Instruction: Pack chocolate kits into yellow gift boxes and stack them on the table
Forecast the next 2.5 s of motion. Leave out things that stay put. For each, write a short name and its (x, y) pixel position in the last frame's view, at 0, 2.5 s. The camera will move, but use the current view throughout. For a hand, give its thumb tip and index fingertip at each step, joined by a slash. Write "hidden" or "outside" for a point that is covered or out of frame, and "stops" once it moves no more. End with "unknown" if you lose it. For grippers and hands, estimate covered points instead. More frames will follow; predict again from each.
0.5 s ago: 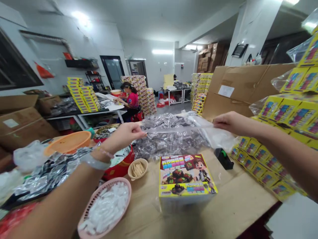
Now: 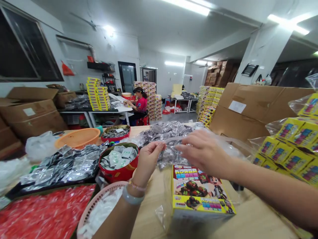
clear plastic strip: (173, 141) (206, 190)
left hand: (165, 144)/(166, 146) (160, 208)/(156, 197)
right hand: (188, 147)/(184, 144) (261, 199)/(260, 198)

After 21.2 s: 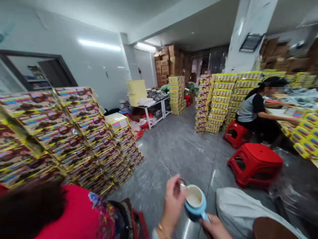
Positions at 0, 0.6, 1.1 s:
light blue mug: (195, 202) (170, 124) (154, 114)
round white mug lid: (181, 186) (157, 126) (145, 119)
left hand: (185, 189)/(180, 177) (154, 124)/(158, 124) (143, 118)/(144, 119)
right hand: (196, 218)/(204, 225) (172, 125)/(175, 128) (155, 114)/(158, 115)

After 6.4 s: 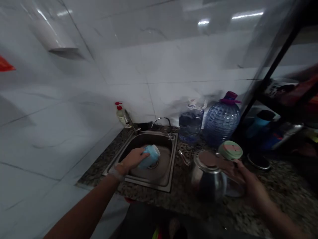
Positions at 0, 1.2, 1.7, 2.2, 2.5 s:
light blue mug: (150, 157) (143, 153) (128, 143) (161, 156) (162, 154)
steel gooseneck kettle: (209, 177) (175, 160) (186, 167) (186, 162) (191, 161)
left hand: (149, 154)/(146, 158) (146, 151)/(144, 152) (148, 148)/(145, 148) (153, 158)/(155, 161) (154, 157)/(156, 159)
right hand: (235, 163)/(227, 169) (189, 146)/(189, 158) (204, 156)/(202, 166) (200, 143)/(201, 154) (203, 140)/(207, 153)

